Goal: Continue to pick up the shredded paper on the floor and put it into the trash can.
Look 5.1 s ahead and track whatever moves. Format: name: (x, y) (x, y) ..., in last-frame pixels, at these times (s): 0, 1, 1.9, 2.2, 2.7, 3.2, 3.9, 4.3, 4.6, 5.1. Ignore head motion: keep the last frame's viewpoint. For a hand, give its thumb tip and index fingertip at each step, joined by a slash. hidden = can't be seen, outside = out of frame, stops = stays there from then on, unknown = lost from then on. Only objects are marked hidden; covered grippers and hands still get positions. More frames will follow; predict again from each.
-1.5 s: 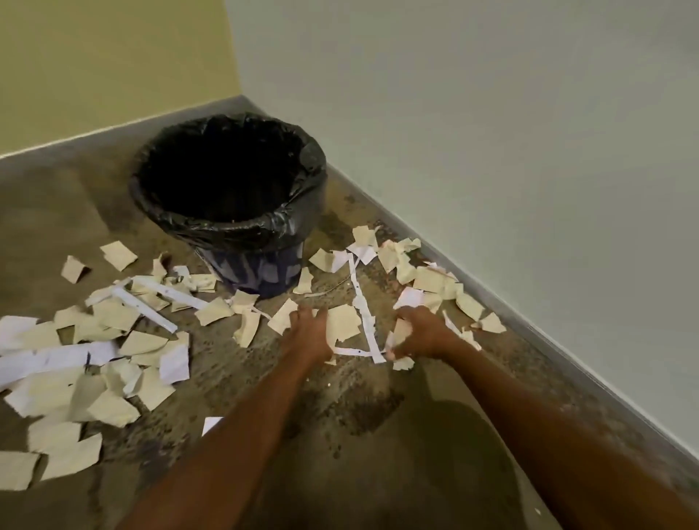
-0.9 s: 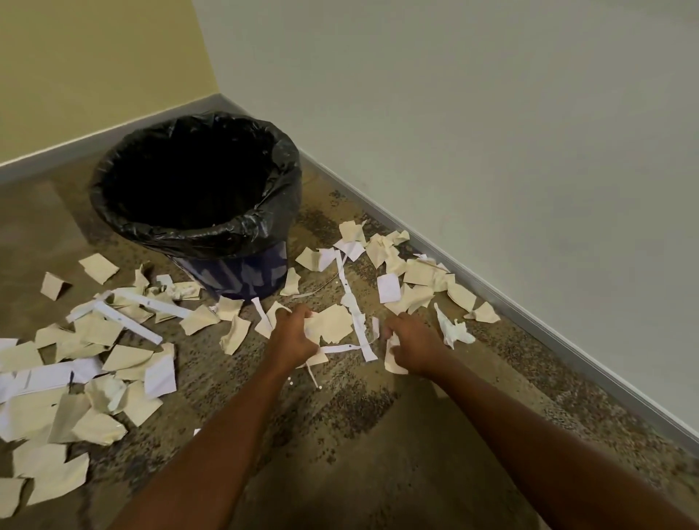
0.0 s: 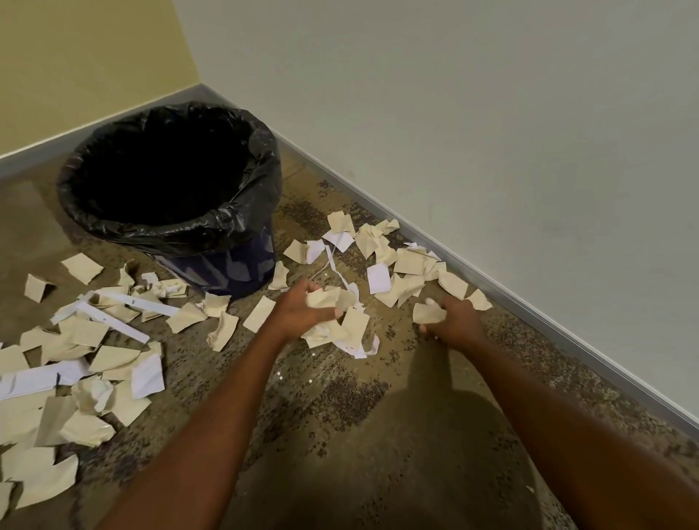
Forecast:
bunch of cream and white paper scraps: (333, 315) (333, 310) (201, 64) (113, 78) (157, 146) hidden hidden hidden hidden hidden
left hand: (339, 314)/(319, 295) (335, 287)/(317, 293) outside/(158, 32) (47, 8)/(77, 54) (149, 133)/(138, 130) (263, 123)/(278, 121) (411, 284)/(417, 286) (420, 287)/(420, 288) (388, 281)/(389, 284) (295, 347)/(297, 349)
right hand: (418, 331)/(431, 299) (341, 327)/(348, 324) (222, 94)/(212, 70) (148, 99)/(139, 81) (188, 138)/(168, 128) (287, 165)/(282, 167) (560, 499)/(564, 515) (538, 485)/(548, 511) (505, 465)/(508, 470) (329, 381)/(325, 384)

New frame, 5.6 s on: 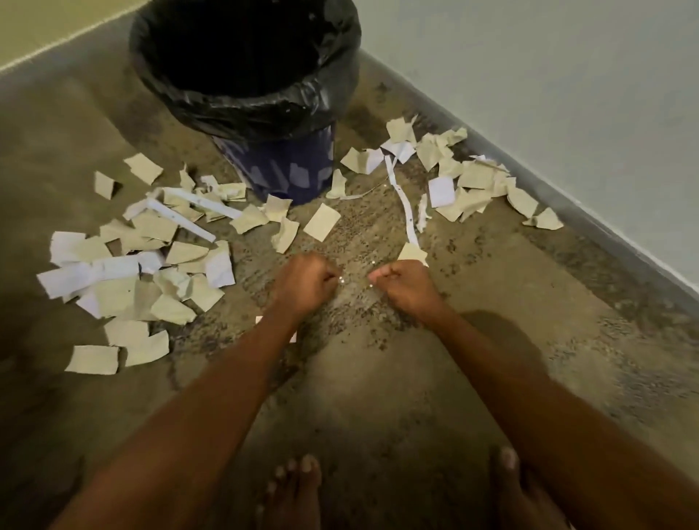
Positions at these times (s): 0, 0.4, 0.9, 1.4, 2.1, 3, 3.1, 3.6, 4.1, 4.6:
left hand: (336, 281)/(343, 275) (340, 277)/(331, 285) (341, 273)/(338, 273) (326, 263)/(333, 254) (342, 281)/(342, 275) (346, 280)/(342, 280) (334, 264)/(335, 269) (324, 249)/(315, 255) (361, 46)/(371, 54) outside
right hand: (376, 276)/(374, 282) (379, 282)/(381, 288) (383, 271)/(380, 272) (385, 258)/(384, 257) (385, 264)/(379, 268) (386, 263)/(386, 274) (390, 262)/(392, 272) (376, 249)/(381, 257) (373, 35)/(380, 42) outside

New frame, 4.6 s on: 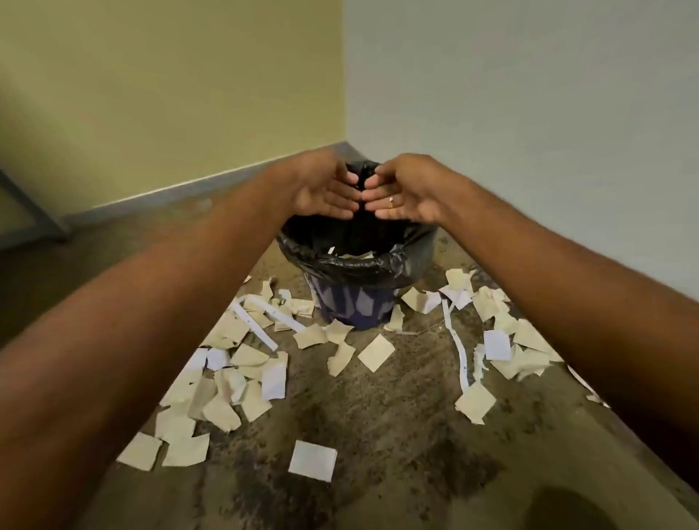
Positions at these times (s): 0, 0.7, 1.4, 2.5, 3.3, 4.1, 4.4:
long white paper strip with scraps: (461, 352) (461, 352) (470, 373) (454, 348) (469, 327) (482, 337) (500, 343)
left hand: (344, 177)/(353, 188) (415, 152)/(406, 174) (479, 351)/(484, 348) (450, 375)/(446, 372) (461, 326)/(454, 324) (469, 335)/(472, 330) (490, 338)/(496, 333)
right hand: (380, 174)/(369, 190) (412, 174)/(404, 181) (468, 396)/(488, 379) (476, 367)/(479, 367) (495, 360)/(502, 353) (496, 349)/(499, 346) (506, 330)/(505, 330)

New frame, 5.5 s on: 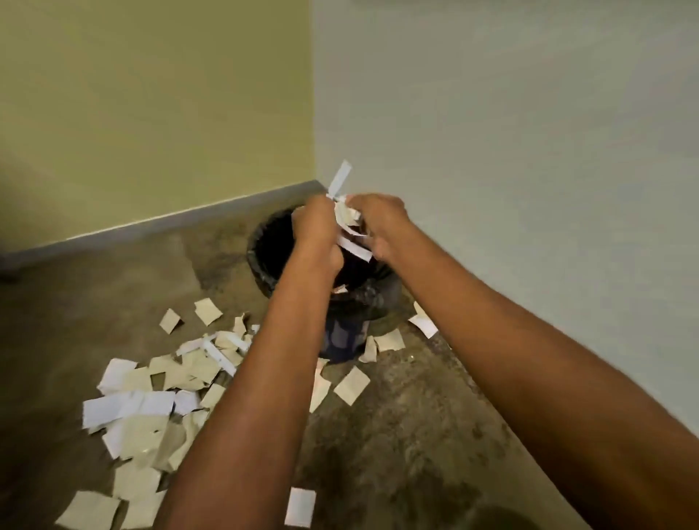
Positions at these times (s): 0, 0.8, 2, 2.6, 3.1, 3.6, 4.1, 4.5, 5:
long white paper strip with scraps: (347, 219) (347, 270) stops
bunch of cream paper scraps: (511, 368) (511, 368) (518, 377) (518, 375) (512, 373) (507, 367) (499, 303) (441, 222) (345, 225)
left hand: (333, 211)/(345, 205) (480, 247)/(492, 242) (515, 400)/(511, 391) (504, 390)/(508, 371) (506, 386)/(505, 375) (496, 378)/(500, 371) (484, 326)/(497, 315) (433, 246)/(434, 232) (331, 233)/(333, 219)
right hand: (345, 212)/(343, 207) (490, 259)/(483, 258) (547, 402)/(547, 401) (537, 393)/(541, 360) (522, 388)/(527, 377) (505, 385)/(512, 370) (501, 314)/(515, 319) (440, 235)/(456, 237) (352, 237)/(353, 225)

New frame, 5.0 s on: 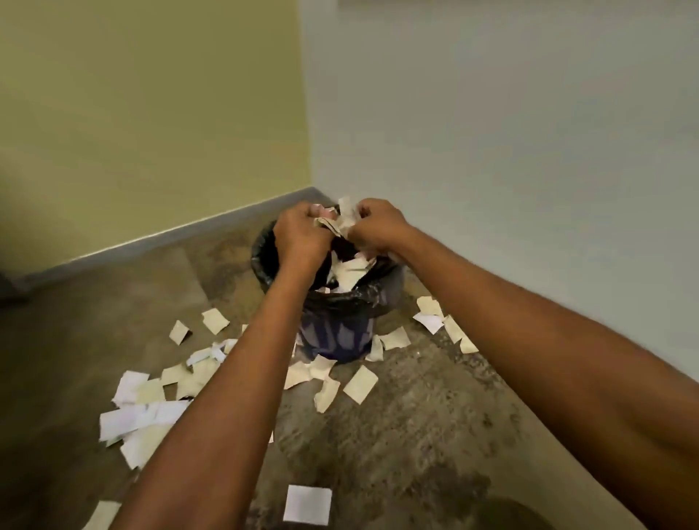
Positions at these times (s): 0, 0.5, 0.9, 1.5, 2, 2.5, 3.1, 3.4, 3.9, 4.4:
bunch of cream paper scraps: (343, 227) (339, 289) stops
handful of cream and white paper pieces: (443, 322) (443, 322) (443, 322) (460, 322) (455, 323) (457, 316) (446, 318) (448, 323) (445, 327) (444, 331)
left hand: (330, 235)/(332, 222) (353, 237)/(357, 222) (479, 231)/(487, 223) (485, 347)/(479, 324) (472, 345)/(468, 325) (457, 317)/(456, 310) (447, 335)/(436, 294) (447, 332)/(436, 296) (439, 326)/(441, 302) (444, 337)/(441, 313)
right hand: (351, 237)/(351, 226) (388, 239)/(384, 235) (501, 256)/(497, 254) (512, 342)/(508, 333) (510, 350)/(505, 335) (506, 346)/(502, 341) (467, 330)/(466, 313) (466, 340)/(464, 308) (454, 346)/(454, 305) (440, 347)/(449, 321)

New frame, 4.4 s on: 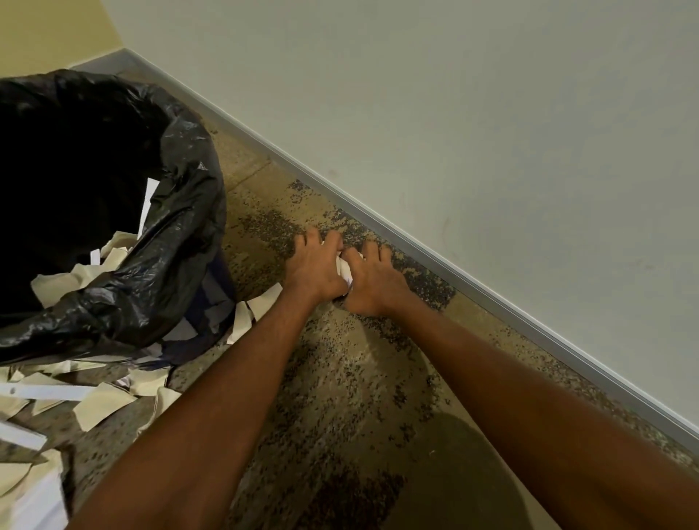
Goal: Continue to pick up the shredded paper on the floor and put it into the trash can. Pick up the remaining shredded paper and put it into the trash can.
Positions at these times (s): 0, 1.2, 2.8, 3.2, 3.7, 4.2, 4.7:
handful of cream and white paper pieces: (344, 269) (351, 284) (102, 203) (100, 227) (98, 255) stops
left hand: (341, 283)/(336, 249) (340, 289)/(331, 267) outside/(18, 147) outside/(69, 36) (365, 220)/(367, 225) (272, 318)/(272, 315) (270, 332)/(270, 304)
right hand: (337, 300)/(348, 257) (350, 313)/(359, 285) outside outside unknown

